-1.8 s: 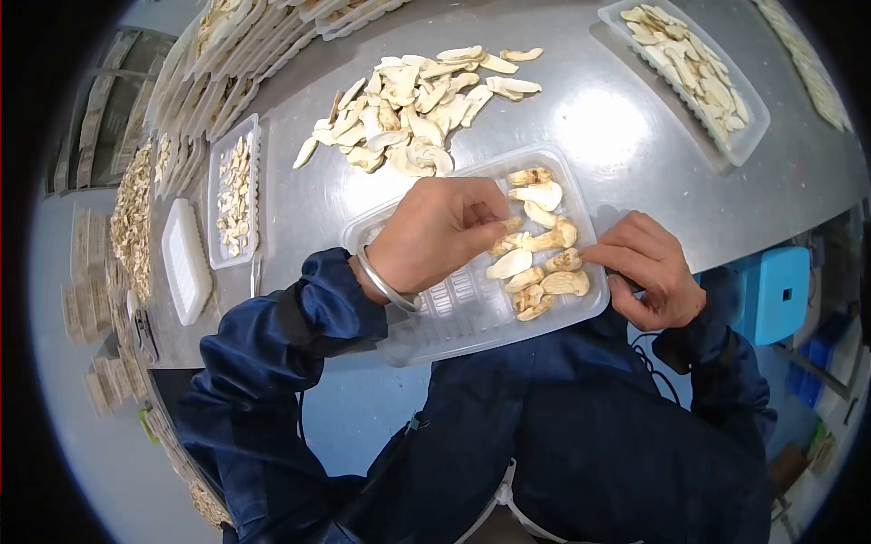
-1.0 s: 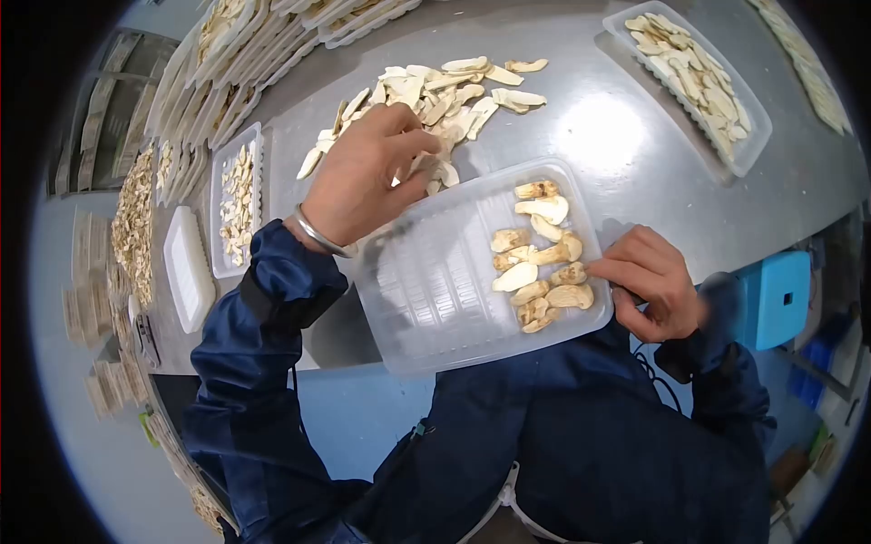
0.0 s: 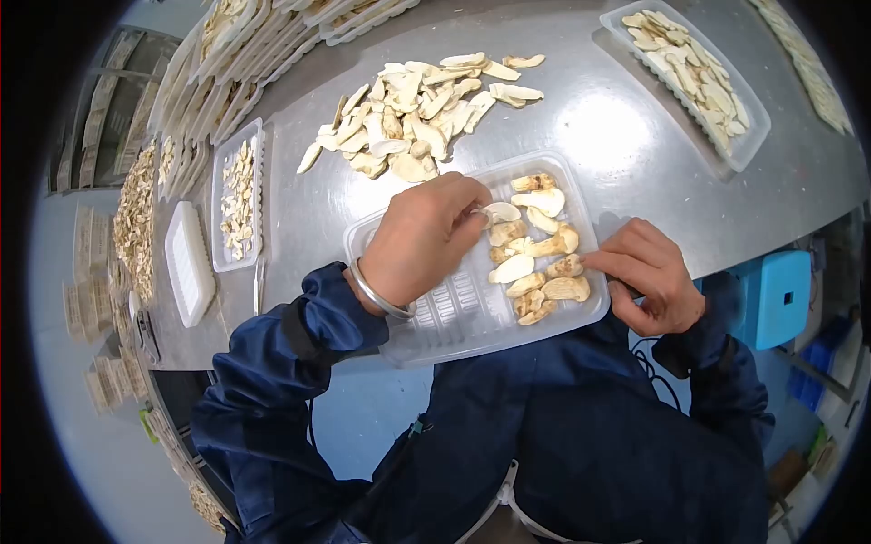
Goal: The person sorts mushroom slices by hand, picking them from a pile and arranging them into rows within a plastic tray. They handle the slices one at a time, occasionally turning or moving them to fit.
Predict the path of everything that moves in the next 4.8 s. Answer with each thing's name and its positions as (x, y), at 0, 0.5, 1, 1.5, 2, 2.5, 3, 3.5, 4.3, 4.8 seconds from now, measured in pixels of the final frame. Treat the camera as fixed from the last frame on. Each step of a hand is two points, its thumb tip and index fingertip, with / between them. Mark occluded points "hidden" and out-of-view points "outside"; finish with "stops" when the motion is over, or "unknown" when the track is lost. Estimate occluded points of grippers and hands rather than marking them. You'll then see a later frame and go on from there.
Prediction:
left hand: (477, 223)/(478, 206) (402, 129)/(416, 112) (408, 131)/(398, 120) (432, 103)/(423, 96) (480, 190)/(478, 180) (475, 187)/(480, 174) (435, 125)/(450, 106) (459, 59)/(456, 51) (369, 92)/(371, 81) (409, 154)/(409, 135)

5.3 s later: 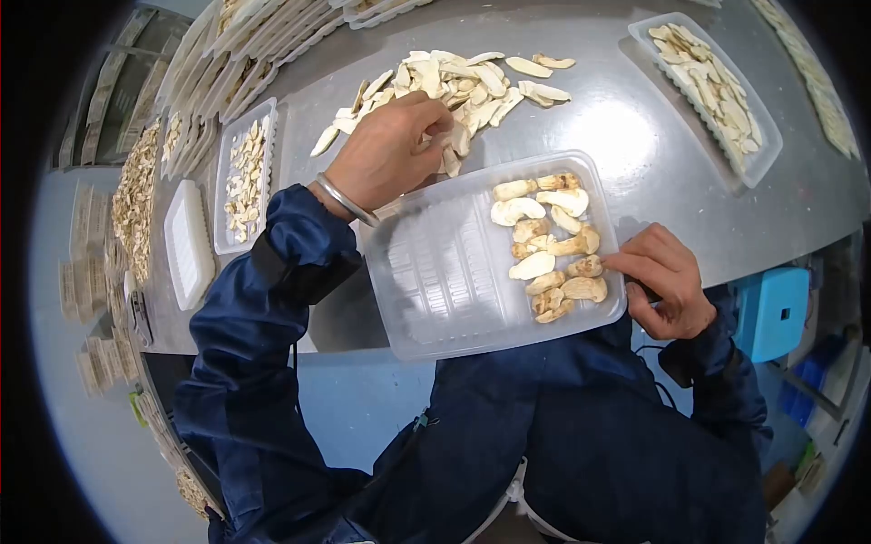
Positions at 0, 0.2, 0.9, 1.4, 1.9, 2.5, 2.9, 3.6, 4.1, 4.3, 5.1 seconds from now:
capped mushroom slice: hidden (448, 143) (405, 207) (399, 229) stops
small pale mushroom slice: hidden hidden hidden hidden hidden (408, 142) (405, 251) (402, 243) stops
left hand: (440, 148)/(441, 129) (440, 157)/(456, 133) (379, 223)/(381, 211) (385, 246)/(387, 221) (391, 235)/(387, 217) (398, 150)/(391, 142) (390, 261)/(388, 252) (397, 259)/(388, 246) (386, 209)/(384, 188) (399, 128)/(420, 113) (383, 128)/(403, 116)

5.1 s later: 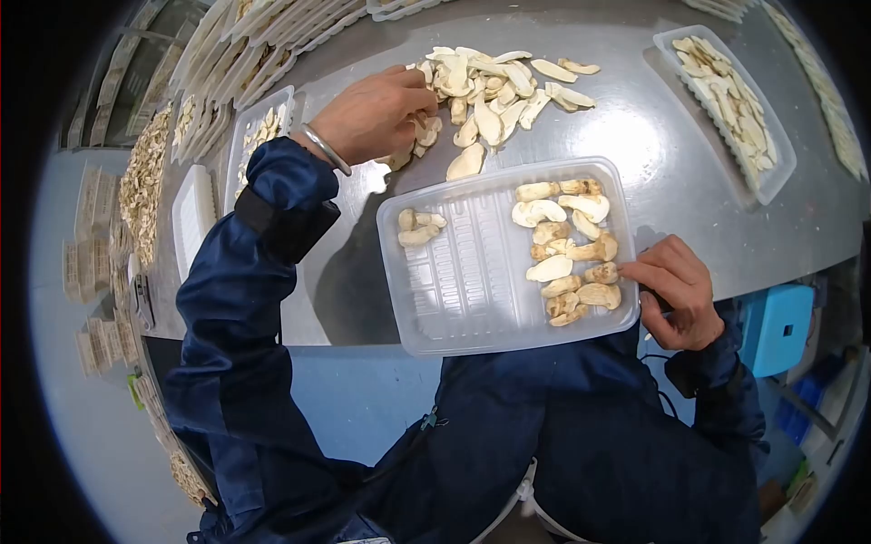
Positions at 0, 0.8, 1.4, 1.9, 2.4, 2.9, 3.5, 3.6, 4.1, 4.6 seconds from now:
yellowish mushroom slice: hidden hidden (438, 263) (421, 253) stops
narrow mushroom slice: hidden hidden hidden hidden hidden (464, 109) (430, 265) stops
left hand: (404, 123)/(425, 112) (426, 263)/(430, 254) (438, 276)/(440, 257) (409, 236)/(406, 215) (454, 116)/(429, 105) (452, 118)/(441, 116) (412, 269)/(409, 259) (409, 272)/(408, 261) (375, 139)/(382, 114) (330, 112)/(333, 102)

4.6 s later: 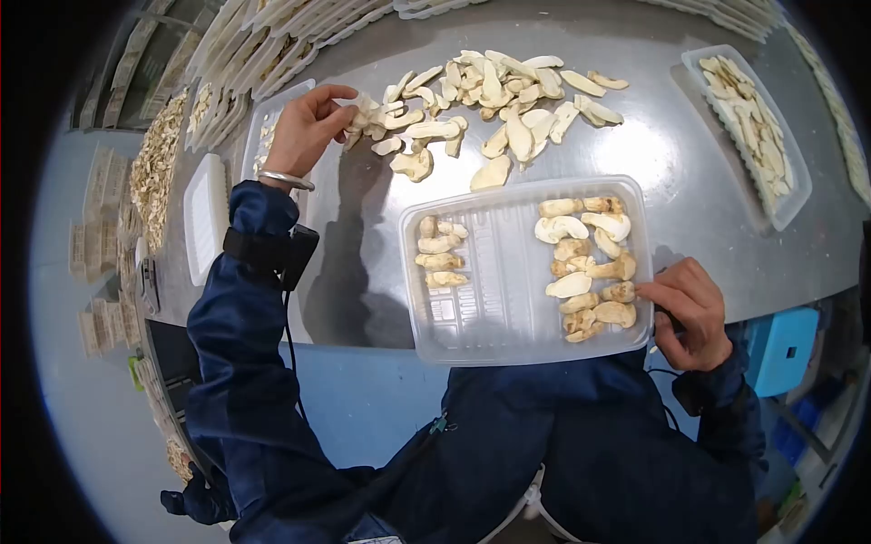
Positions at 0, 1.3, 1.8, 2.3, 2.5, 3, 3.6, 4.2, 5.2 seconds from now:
tapered tan mushroom slice: (355, 114) (455, 293) stops
broad curved mushroom slice: hidden hidden hidden hidden hidden hidden (533, 65) (460, 273) (461, 314)
left hand: (353, 110)/(356, 99) (433, 300)/(434, 288) (398, 249)/(402, 236) (392, 131)/(395, 118) (479, 109)/(487, 78) (465, 102)/(460, 79) (510, 72)/(517, 59) (423, 271)/(431, 266) (483, 174)/(466, 163)

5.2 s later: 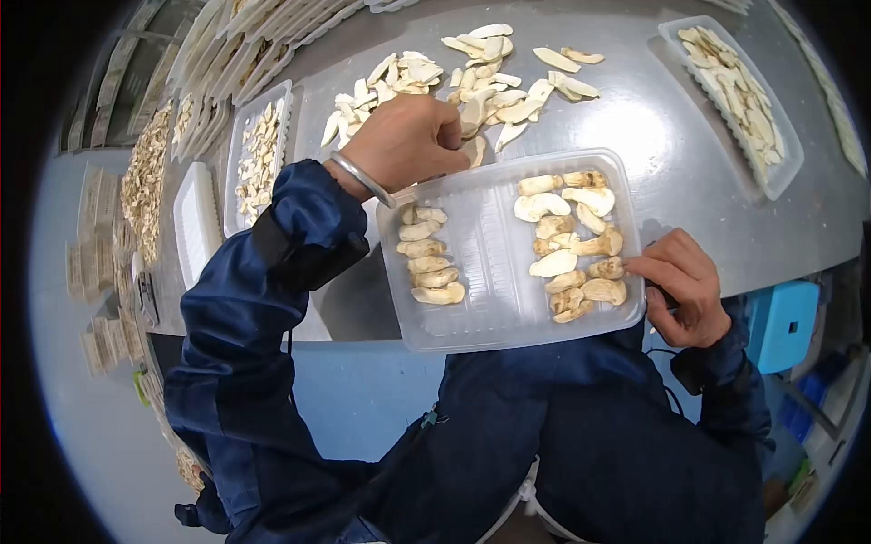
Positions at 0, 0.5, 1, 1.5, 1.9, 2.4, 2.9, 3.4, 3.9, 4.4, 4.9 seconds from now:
oval mushroom slice: (472, 151) (474, 151) (470, 142) (449, 163) (451, 319) stops
wide tapered white mushroom slice: hidden hidden hidden hidden hidden hidden (483, 106) (513, 311) (508, 317) stops
long mushroom slice: hidden hidden hidden hidden hidden hidden hidden (470, 119) (468, 115) (491, 145) (505, 288)
left hand: (459, 157)/(442, 148) (464, 162)/(447, 144) (469, 157)/(444, 137) (423, 166)/(428, 158) (434, 317)/(441, 307) (452, 138)/(442, 127) (472, 108)/(461, 97) (501, 306)/(509, 295) (436, 130)/(437, 111) (459, 149)/(463, 144) (485, 281)/(486, 277)

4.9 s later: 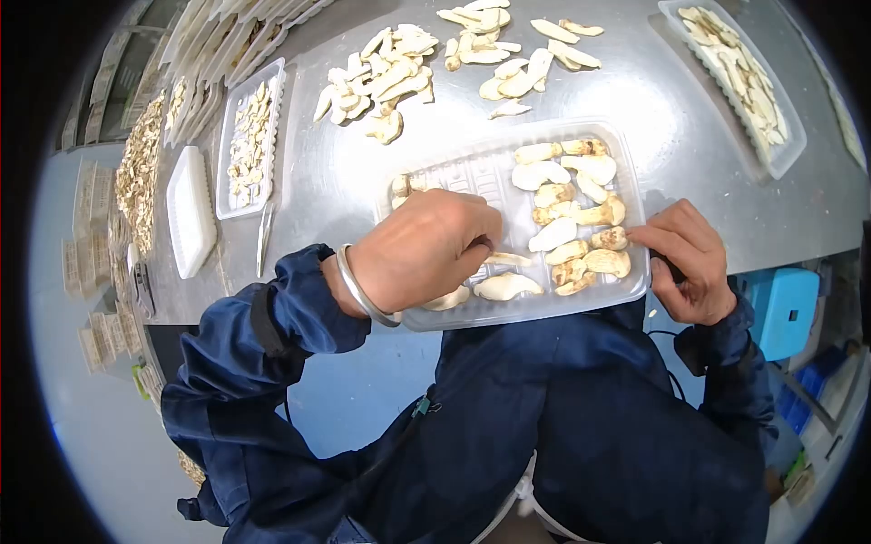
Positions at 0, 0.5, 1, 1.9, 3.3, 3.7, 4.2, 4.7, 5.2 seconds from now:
stubby capped mushroom slice: hidden hidden (477, 56) (477, 120) (492, 252) stops
small beige mushroom slice: hidden hidden hidden hidden hidden (471, 211) (474, 231) stops
thin white mushroom slice: hidden hidden hidden hidden hidden (493, 81) (493, 81) (511, 83) (469, 132)
left hand: (483, 251)/(483, 246) (489, 227)/(497, 215) (450, 61)/(437, 53) (454, 134)/(449, 126) (569, 60)/(564, 46) (459, 211)/(466, 205) (455, 139)/(463, 126) (494, 86)/(472, 82) (458, 137)/(446, 132)

